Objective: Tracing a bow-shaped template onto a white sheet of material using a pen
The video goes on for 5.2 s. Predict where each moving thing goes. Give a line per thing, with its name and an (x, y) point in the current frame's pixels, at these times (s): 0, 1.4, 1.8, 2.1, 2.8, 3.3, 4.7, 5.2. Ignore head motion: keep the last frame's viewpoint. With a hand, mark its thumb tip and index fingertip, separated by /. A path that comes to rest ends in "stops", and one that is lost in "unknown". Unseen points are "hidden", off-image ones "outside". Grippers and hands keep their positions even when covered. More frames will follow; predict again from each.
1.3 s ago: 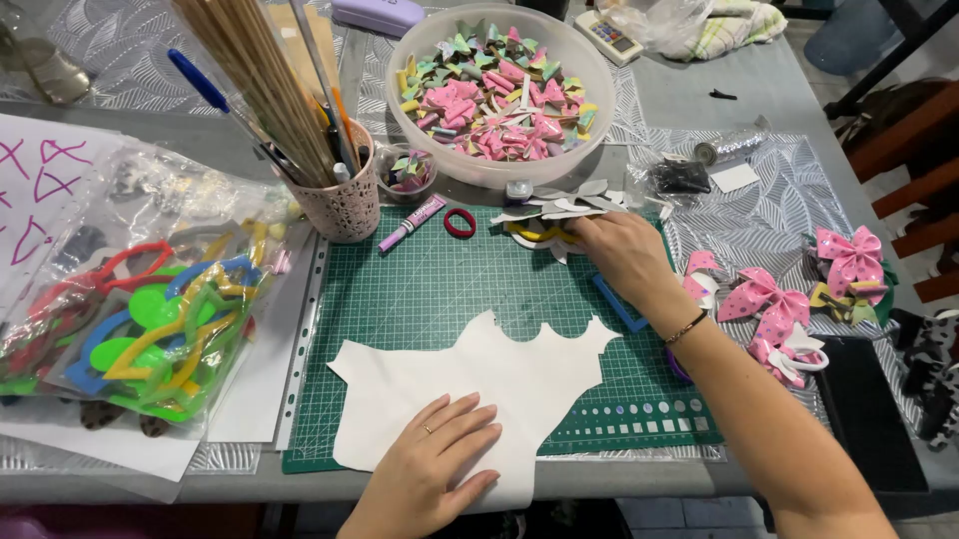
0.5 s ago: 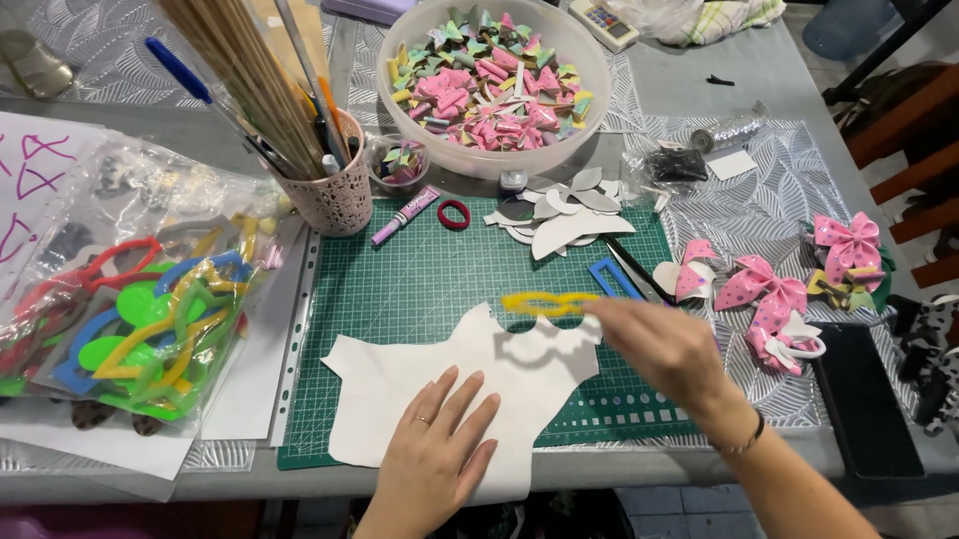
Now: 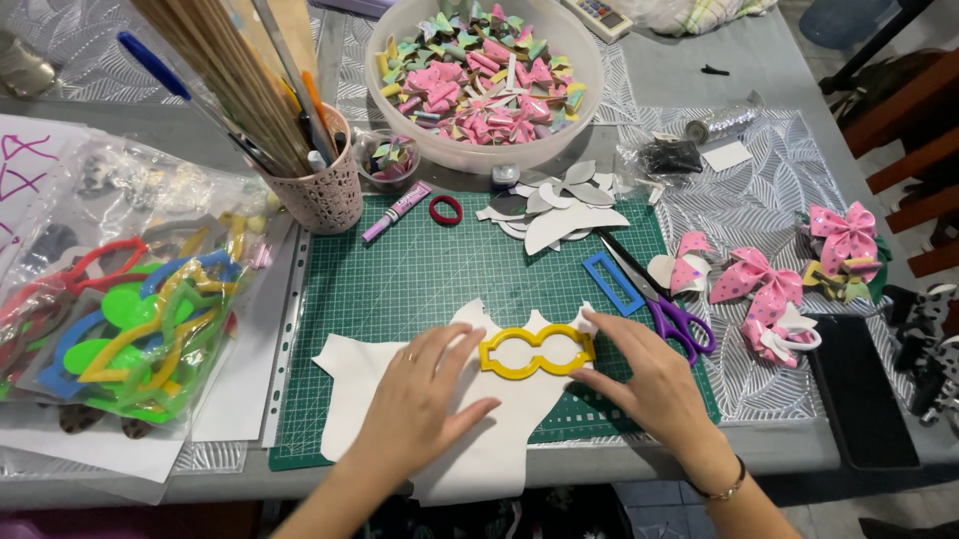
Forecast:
black pencil: (629, 264) (629, 264) (629, 264) (629, 264) (629, 264) (629, 264) (643, 258) (584, 306)
left hand: (497, 403)/(480, 331) (507, 369)/(498, 327) (509, 371)/(500, 329) (509, 371)/(501, 329) (515, 370)/(500, 330) (532, 374)/(520, 327) (526, 374)/(533, 329) (524, 375)/(532, 326)
right hand: (576, 374)/(587, 312) (558, 368)/(583, 308) (560, 368)/(586, 311) (559, 369)/(584, 310) (560, 371)/(581, 313) (561, 374)/(584, 322) (647, 288)/(662, 267) (545, 337)/(559, 316)

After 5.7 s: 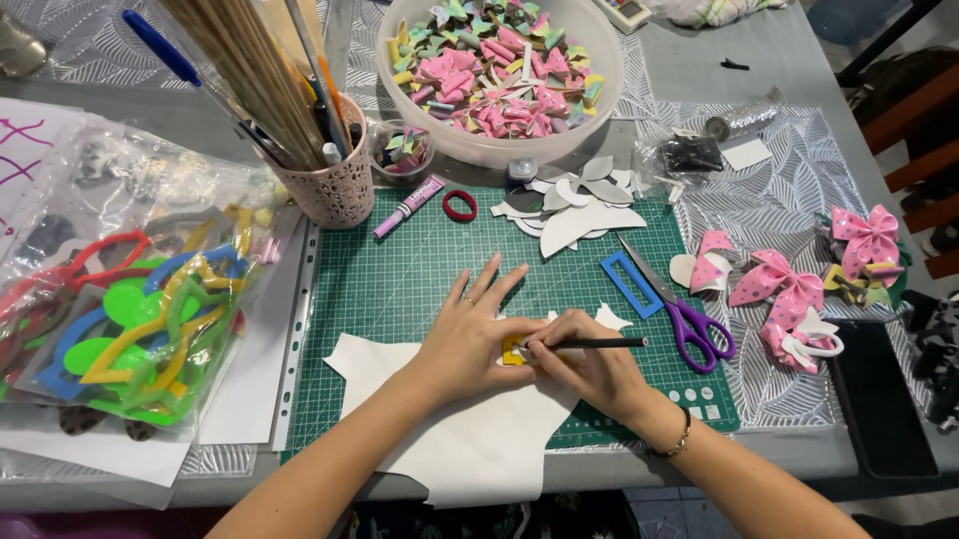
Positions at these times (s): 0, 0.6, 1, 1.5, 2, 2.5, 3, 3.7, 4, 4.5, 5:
yellow bow-shaped template: (518, 350) (516, 351) (517, 354) (548, 354) (552, 354) stops
black pencil: (587, 344) (581, 342) (587, 336) (586, 307) (589, 300) (595, 294) (608, 296) (630, 301) (633, 300) (636, 295) (640, 295)
right hand: (530, 349)/(545, 344) (523, 349)/(537, 344) (531, 350)/(546, 347) (545, 348)/(557, 337) (550, 340)/(561, 333) (556, 333)/(565, 327) (564, 337)/(573, 332) (593, 339)/(604, 334) (596, 338)/(605, 332) (598, 335)/(608, 329) (604, 333)/(614, 327)

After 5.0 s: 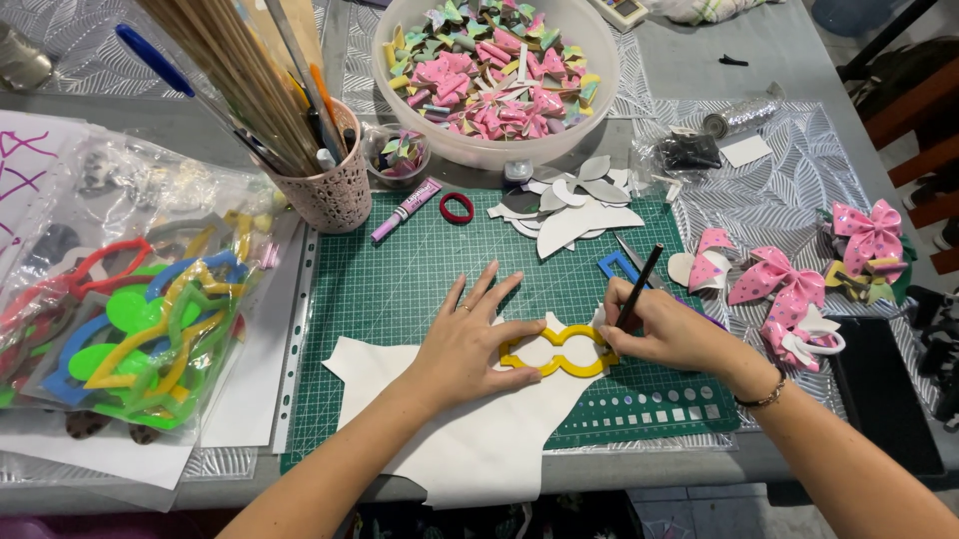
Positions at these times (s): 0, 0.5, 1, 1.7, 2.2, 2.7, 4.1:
yellow bow-shaped template: (557, 350) (556, 350) (536, 356) (523, 354) (546, 350) (555, 349) (556, 348)
black pencil: (635, 293) (631, 321) (594, 319) (586, 329) (607, 363) (627, 349) (665, 368)
right hand: (602, 331)/(612, 326) (601, 343)/(609, 338) (544, 338)/(558, 327) (533, 345)/(549, 336) (560, 349)/(575, 353) (573, 349)/(588, 348) (614, 345)/(631, 355)

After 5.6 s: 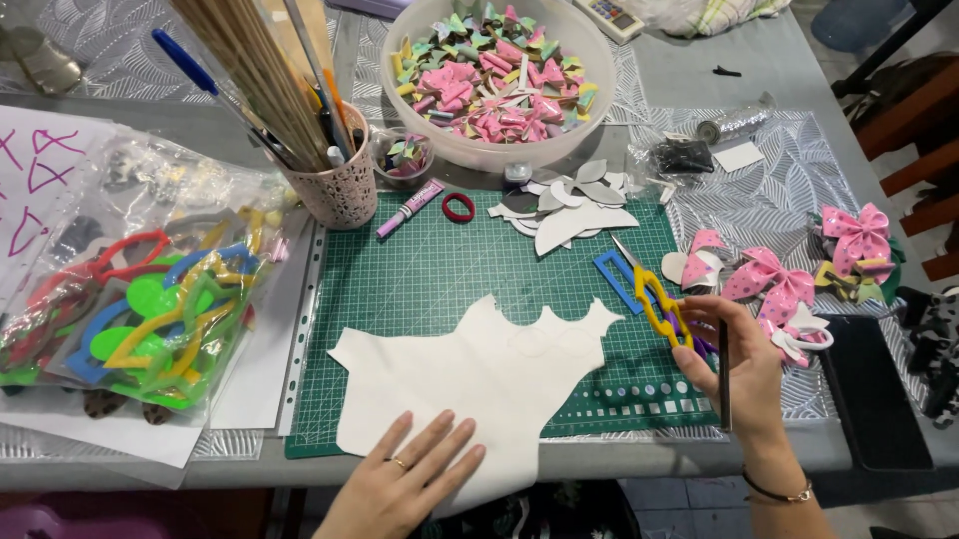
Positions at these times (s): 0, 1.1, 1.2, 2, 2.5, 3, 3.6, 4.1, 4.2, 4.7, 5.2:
yellow bow-shaped template: (662, 310) (488, 349) (487, 349) (530, 303) (561, 349) (551, 364) (555, 353) (557, 359) (556, 358) (560, 357) (564, 349)
white sheet of material: (474, 392) (497, 395) (499, 395) (497, 396) (494, 389) (503, 393) stops
black pencil: (724, 374) (547, 374) (547, 373) (592, 346) (630, 383) (643, 386) stops
left hand: (443, 478)/(481, 448) (446, 390)/(436, 349) (454, 381)/(438, 336) (392, 397)/(377, 366) (463, 412)/(455, 379) (532, 390)/(507, 343) (538, 379)/(510, 339) (541, 384)/(514, 342) (540, 385)/(514, 343) (542, 387)/(515, 342) (533, 377)/(513, 339)
right hand: (674, 349)/(689, 303) (509, 373)/(521, 317) (507, 372)/(519, 316) (550, 334)/(571, 285) (586, 379)/(610, 335) (602, 380)/(604, 335) (607, 363)/(606, 331) (610, 367)/(607, 335) (611, 367)/(609, 335) (614, 365)/(612, 333) (617, 356)/(616, 326)

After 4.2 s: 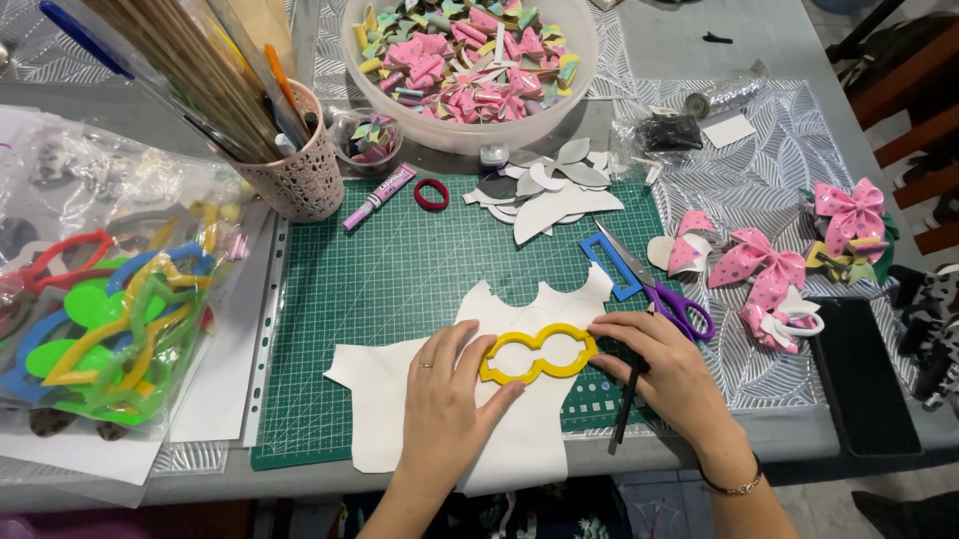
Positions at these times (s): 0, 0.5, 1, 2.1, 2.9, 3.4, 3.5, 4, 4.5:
yellow bow-shaped template: (536, 353) (541, 352) (545, 344) (544, 351) (545, 350) (546, 349) (546, 350) (515, 355) (520, 355)
black pencil: (629, 386) (634, 385) (633, 382) (636, 385) (637, 385) (686, 377) (699, 358) (579, 338) (572, 345)
left hand: (520, 383)/(492, 339) (522, 384)/(493, 338) (512, 375)/(490, 335) (511, 381)/(491, 344) (529, 374)/(520, 331) (540, 387)/(524, 331) (536, 387)/(523, 332) (521, 382)/(525, 331) (517, 378)/(523, 330)
right hand: (595, 361)/(592, 327) (598, 359)/(595, 326) (601, 350)/(600, 318) (600, 356)/(598, 325) (600, 356)/(602, 324) (631, 334)/(614, 312) (633, 320)/(615, 312) (525, 350)/(541, 343) (516, 355)/(534, 349)

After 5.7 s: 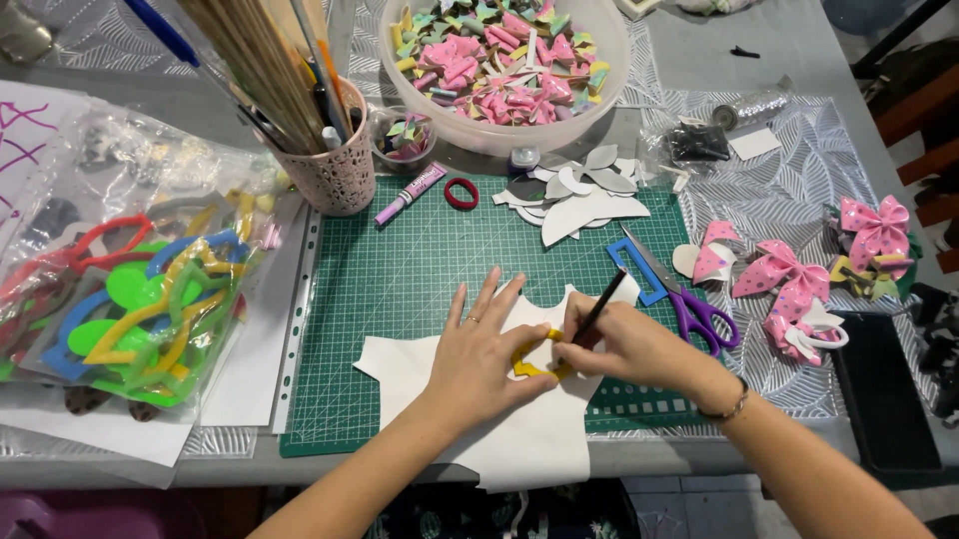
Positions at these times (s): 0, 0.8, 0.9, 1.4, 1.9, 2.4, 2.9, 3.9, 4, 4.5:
yellow bow-shaped template: (551, 355) (570, 352) stops
black pencil: (593, 314) (609, 296) (613, 296) (618, 302) (629, 284) (624, 292) (639, 342) (625, 384) (632, 386) (649, 378)
right hand: (554, 352)/(566, 345) (569, 331)/(582, 326) (567, 333)/(583, 328) (580, 340)/(594, 334) (602, 329)/(611, 329) (609, 334)/(611, 328) (579, 354)/(580, 336) (572, 363)/(581, 364) (577, 364)/(587, 365) (590, 358)/(605, 361)

